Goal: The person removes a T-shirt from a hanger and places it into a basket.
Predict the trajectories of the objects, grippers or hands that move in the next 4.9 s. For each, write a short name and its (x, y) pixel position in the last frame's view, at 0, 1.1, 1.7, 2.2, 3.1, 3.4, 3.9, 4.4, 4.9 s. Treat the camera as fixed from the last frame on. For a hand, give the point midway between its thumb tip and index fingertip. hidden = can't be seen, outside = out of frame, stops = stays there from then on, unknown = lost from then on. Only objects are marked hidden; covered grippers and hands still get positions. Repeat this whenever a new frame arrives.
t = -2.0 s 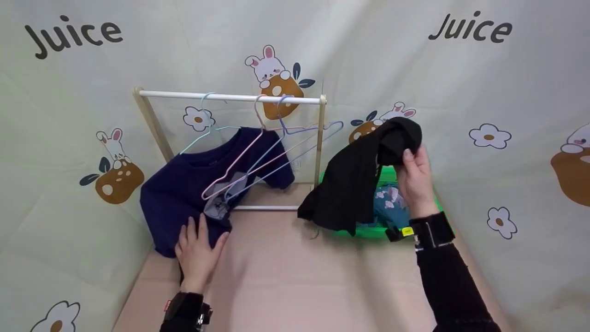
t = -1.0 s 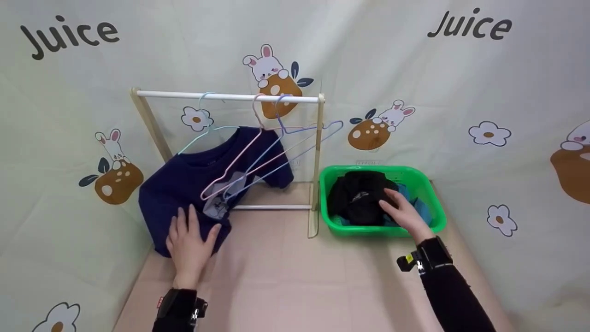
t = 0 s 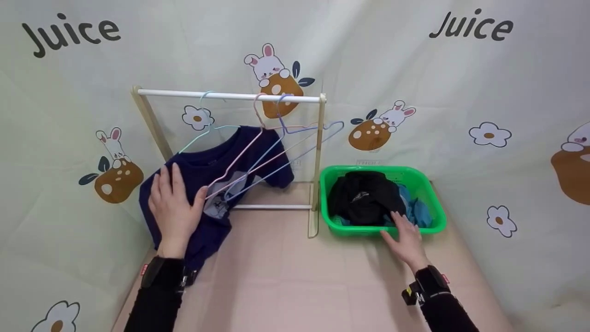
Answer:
navy T-shirt with gray print: (205, 187) (205, 187) (213, 188) (208, 184) (218, 209) (219, 212) (217, 219) (219, 224) (228, 231)
light turquoise wire hanger: (211, 130) (211, 130) (214, 133) (204, 129) (203, 177) (199, 186) (194, 202) (212, 216) (236, 222)
left hand: (187, 179) (210, 144) (208, 135) (198, 132) (196, 179) (194, 190) (192, 207) (204, 219) (232, 225)
right hand: (383, 225) (378, 235) (378, 235) (378, 235) (378, 236) (378, 235) (378, 236) (375, 232) (353, 228)

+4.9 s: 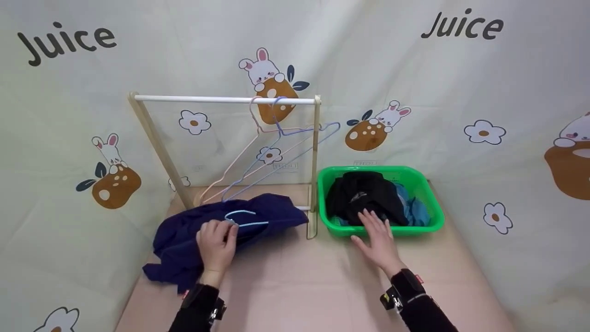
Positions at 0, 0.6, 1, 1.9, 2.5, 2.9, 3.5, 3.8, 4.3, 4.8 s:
navy T-shirt with gray print: (227, 234) (251, 241) (263, 248) (284, 246) (286, 249) (286, 252) (283, 254) stops
light turquoise wire hanger: (235, 225) (262, 228) (276, 230) (261, 222) (279, 225) (286, 227) (298, 229) (306, 228) (346, 214) (344, 213)
left hand: (231, 228) (257, 229) (271, 231) (257, 225) (274, 226) (281, 229) (283, 225) (275, 232) (265, 230) (265, 222)
right hand: (352, 228) (326, 235) (325, 241) (362, 231) (359, 231) (351, 230) (349, 243) (359, 240) (395, 231) (391, 231)

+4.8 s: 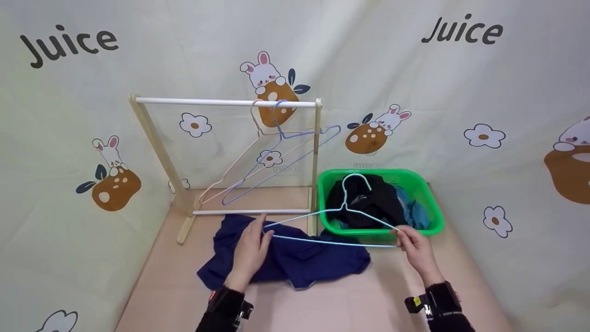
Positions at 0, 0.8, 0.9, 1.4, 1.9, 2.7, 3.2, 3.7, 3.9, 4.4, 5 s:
navy T-shirt with gray print: (282, 257) (282, 257) (282, 257) (282, 257) (282, 257) (282, 257) (282, 257) (282, 257) (282, 257) (277, 256) (271, 253)
light turquoise wire hanger: (344, 216) (306, 211) (292, 203) (216, 174) (170, 174) (195, 143) (221, 141) stops
left hand: (265, 225) (243, 229) (232, 226) (176, 224) (146, 233) (151, 196) (166, 187) (163, 190) (165, 199) (189, 216) (206, 228)
right hand: (391, 234) (376, 226) (377, 226) (373, 234) (373, 236) (367, 244) (356, 249) (339, 256) (336, 262) (339, 266) (327, 250)

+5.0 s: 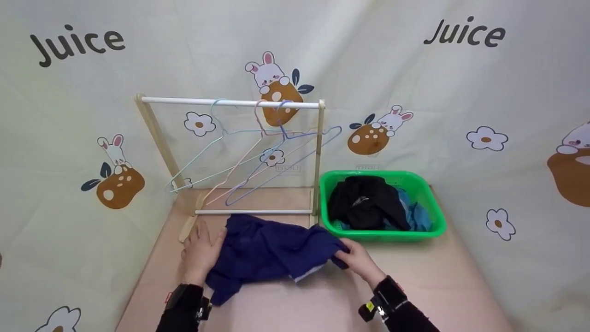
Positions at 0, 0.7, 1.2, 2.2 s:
navy T-shirt with gray print: (273, 252) (316, 215) (377, 172) (373, 192)
left hand: (209, 227) (227, 236) (230, 240) (236, 246)
right hand: (329, 250) (354, 176) (412, 114) (388, 177)

